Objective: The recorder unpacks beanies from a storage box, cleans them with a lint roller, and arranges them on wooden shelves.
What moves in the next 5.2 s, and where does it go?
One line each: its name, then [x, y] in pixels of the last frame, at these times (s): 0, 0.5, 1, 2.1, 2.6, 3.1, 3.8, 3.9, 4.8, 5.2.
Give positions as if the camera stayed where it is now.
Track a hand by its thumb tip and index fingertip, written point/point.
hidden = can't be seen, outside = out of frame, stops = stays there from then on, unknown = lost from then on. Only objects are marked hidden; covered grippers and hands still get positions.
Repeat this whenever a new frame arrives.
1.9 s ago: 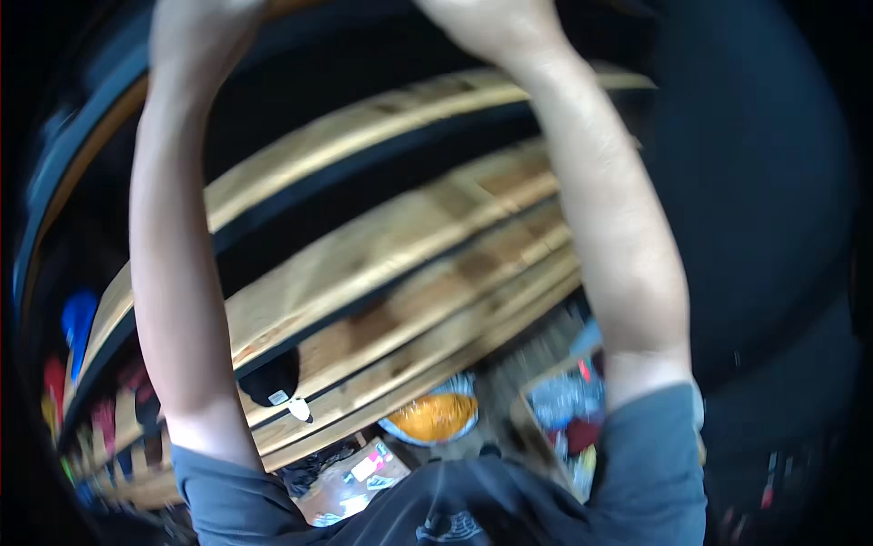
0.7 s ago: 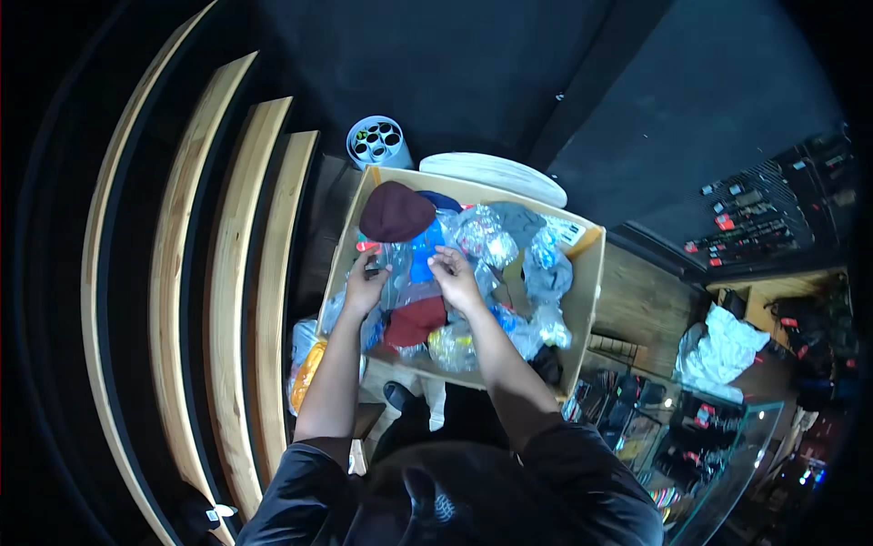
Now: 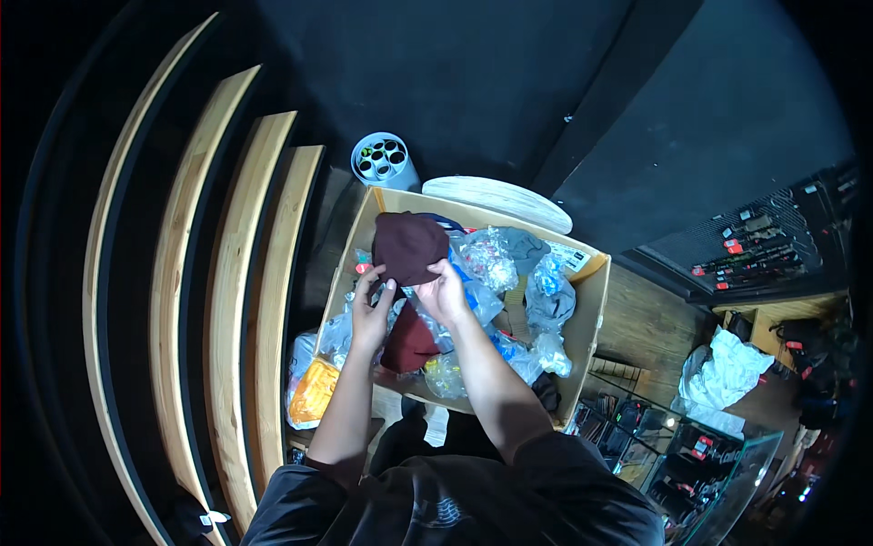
dark maroon brimless cap: [409, 247] [453, 366] [551, 480] outside outside outside outside outside outside outside
left hand: [392, 283]/[383, 267] [379, 339]/[413, 331] [531, 502]/[564, 490] outside outside outside outside outside outside outside
right hand: [431, 262]/[412, 243] [546, 381]/[500, 335] [601, 501]/[576, 468] outside outside outside outside outside unknown

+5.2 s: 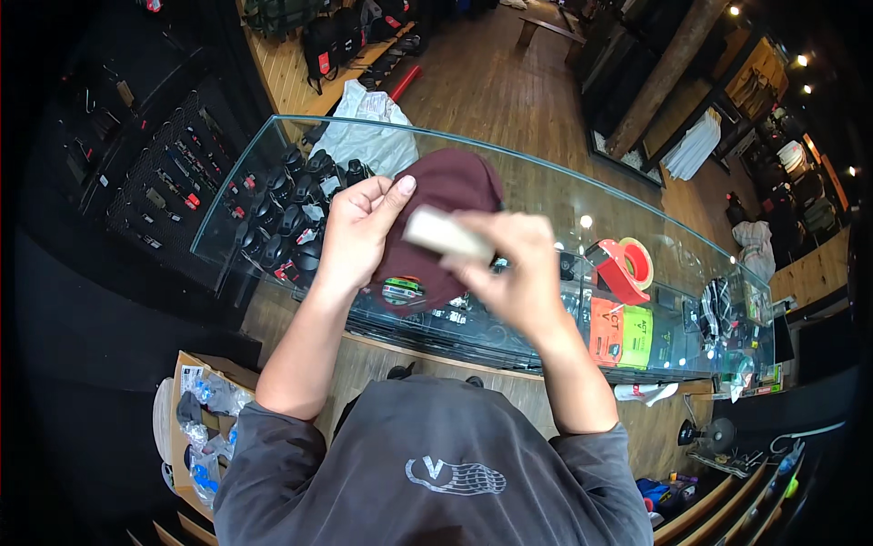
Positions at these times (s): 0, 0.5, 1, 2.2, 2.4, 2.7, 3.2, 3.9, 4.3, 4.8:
dark maroon brimless cap: [436, 225] [449, 225] [446, 254] [424, 229] [424, 236] [420, 219] [416, 229] [397, 195] [400, 223] [383, 230]
wooden brush with black bristles: [449, 236] [460, 228] [463, 229] [463, 264] [537, 227] [528, 243] [507, 228] [495, 241] [462, 229] [481, 201]
left hand: [408, 181]/[409, 206] [412, 202]/[418, 217] [424, 227]/[430, 222] [416, 286]/[414, 272] [405, 286]/[411, 276] [418, 284]/[418, 260] [414, 282]/[411, 274] [427, 282]/[414, 247] [402, 289]/[399, 275] [370, 293]/[365, 278]
right hand: [458, 265]/[471, 221] [464, 245]/[494, 185] [476, 250]/[498, 195] [478, 283]/[491, 250] [523, 249]/[543, 228] [520, 268]/[535, 244] [489, 258]/[509, 235] [490, 266]/[505, 242] [459, 256]/[478, 233] [481, 229]/[497, 209]

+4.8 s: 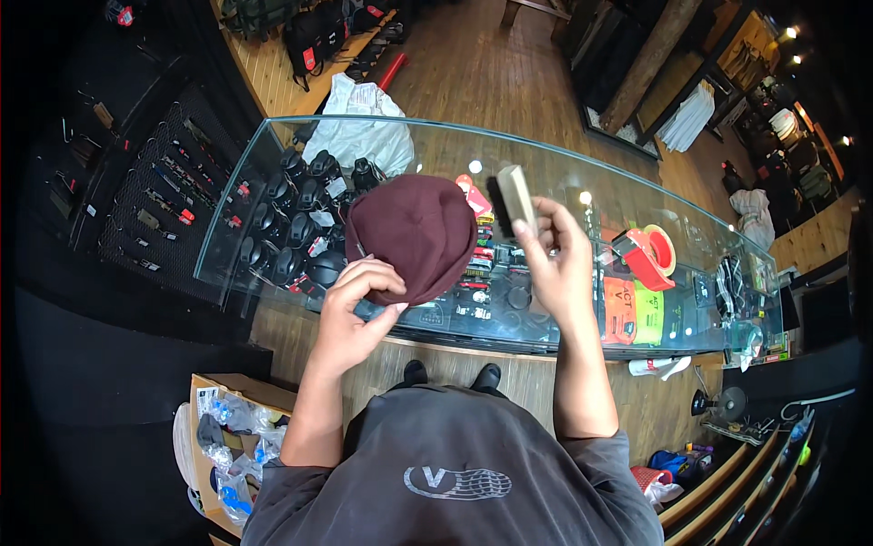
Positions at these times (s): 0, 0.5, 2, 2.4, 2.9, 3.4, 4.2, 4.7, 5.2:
dark maroon brimless cap: [411, 238] [414, 231] [504, 260] [484, 256] [447, 216] [433, 218] [474, 238] [495, 250] [444, 228]
wooden brush with black bristles: [514, 201] [480, 216] [598, 207] [509, 227] [518, 217] [549, 225] [523, 204] [553, 181] [524, 196]
left hand: [402, 305]/[396, 290] [401, 223]/[399, 223] [461, 250]/[467, 254] [455, 250]/[454, 240] [432, 197]/[420, 192] [431, 226]/[416, 198] [465, 184]/[466, 163] [484, 195]/[486, 189] [455, 164]/[456, 162]
right hand: [514, 229]/[528, 206] [466, 246]/[487, 228] [584, 241]/[599, 219] [535, 243]/[543, 216] [503, 246]/[522, 225] [545, 246]/[556, 231] [531, 232]/[545, 197] [552, 230]/[556, 193] [534, 235]/[540, 199]

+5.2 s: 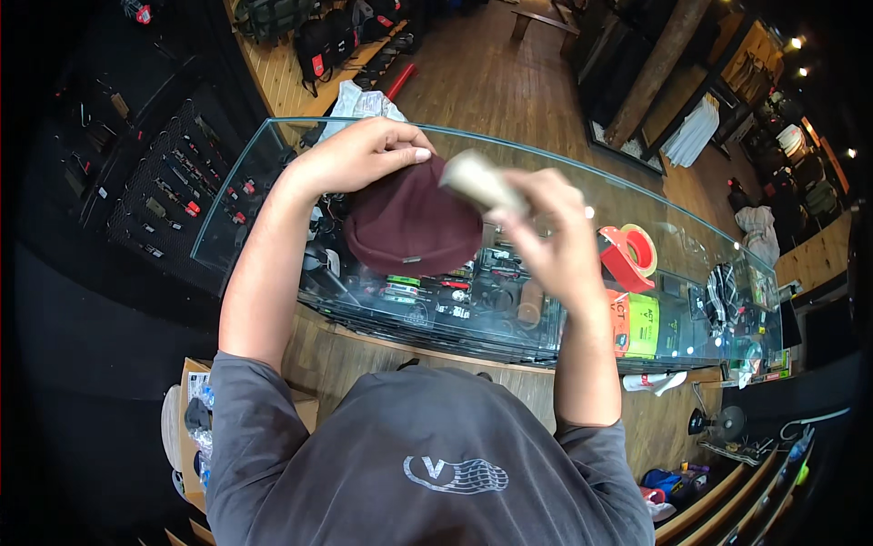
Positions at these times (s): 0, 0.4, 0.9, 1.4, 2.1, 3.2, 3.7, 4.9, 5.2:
dark maroon brimless cap: [413, 218] [409, 203] [401, 193] [404, 198] [253, 398] hidden hidden hidden hidden
wooden brush with black bristles: [483, 186] [531, 218] stops
left hand: [424, 158]/[428, 157] [384, 240]/[380, 201] [400, 257]/[370, 186] [367, 266]/[317, 241] [228, 458]/[222, 422] unknown
right hand: [494, 224]/[500, 189] [530, 237]/[549, 212] [487, 210]/[475, 196] [460, 200]/[423, 172] [316, 398]/[284, 393] unknown

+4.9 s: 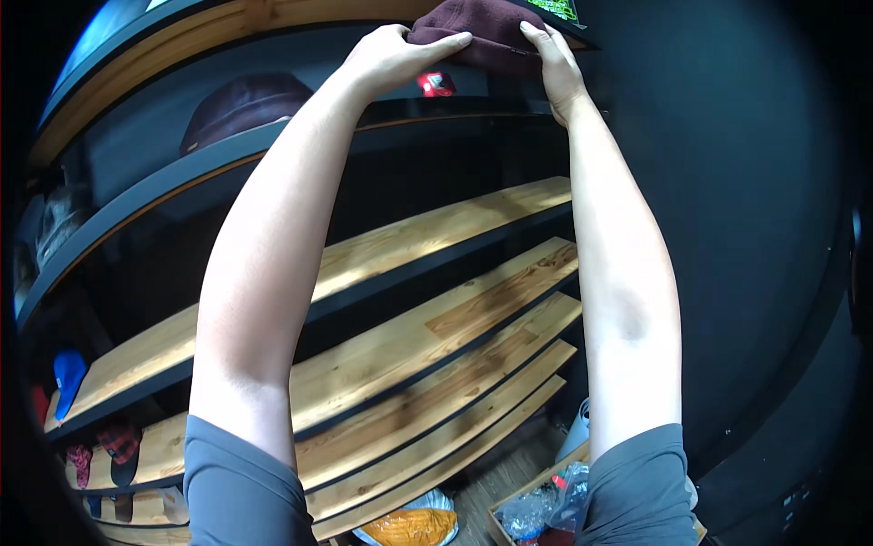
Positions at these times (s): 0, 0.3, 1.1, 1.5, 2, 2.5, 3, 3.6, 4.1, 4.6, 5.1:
red knit beanie: [557, 538] [557, 538] [557, 538] [557, 538] [557, 538] [557, 537] outside hidden hidden hidden hidden
left hand: [470, 49]/[411, 45] [485, 58]/[428, 70] [485, 79]/[455, 58] [558, 344]/[556, 318] [539, 540]/[546, 529] [541, 542]/[546, 520] [630, 538]/[641, 519] unknown
right hand: [525, 27]/[527, 16] [524, 32]/[523, 27] [536, 83]/[551, 78] [581, 351]/[593, 327] outside outside outside unknown

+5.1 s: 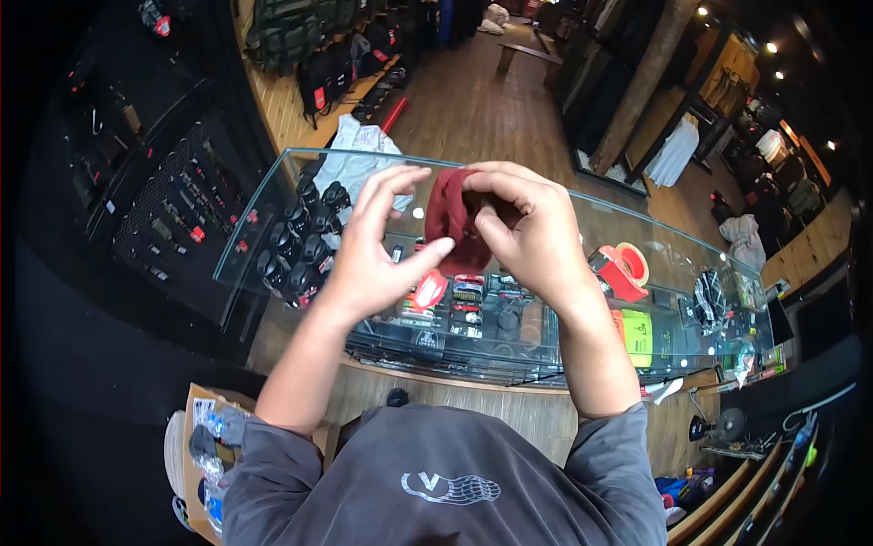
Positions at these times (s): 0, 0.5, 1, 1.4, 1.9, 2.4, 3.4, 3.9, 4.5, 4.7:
red knit beanie: [464, 218] [424, 192] [413, 195] [429, 189] [439, 195] [421, 220] [407, 236] stops
crumpled clear plastic bag with blue print: [263, 479] [263, 479] [263, 479] [263, 479] [263, 479] [263, 479] [263, 479] [263, 479] [264, 478] [246, 464]
left hand: [445, 245]/[426, 172] [391, 188]/[400, 167] [404, 155]/[409, 138] [364, 180]/[383, 160] [408, 172]/[409, 150] [360, 211]/[368, 190] [339, 348]/[317, 324] [311, 482]/[299, 481] [281, 486]/[255, 486] [266, 482]/[242, 489]
right hand: [486, 205]/[472, 184] [518, 206]/[501, 163] [416, 218]/[433, 205] [496, 192]/[487, 171] [470, 177]/[470, 154] [491, 201]/[485, 184] [370, 353]/[356, 329] [314, 470]/[298, 463] [288, 480]/[262, 476] [262, 469]/[247, 456]

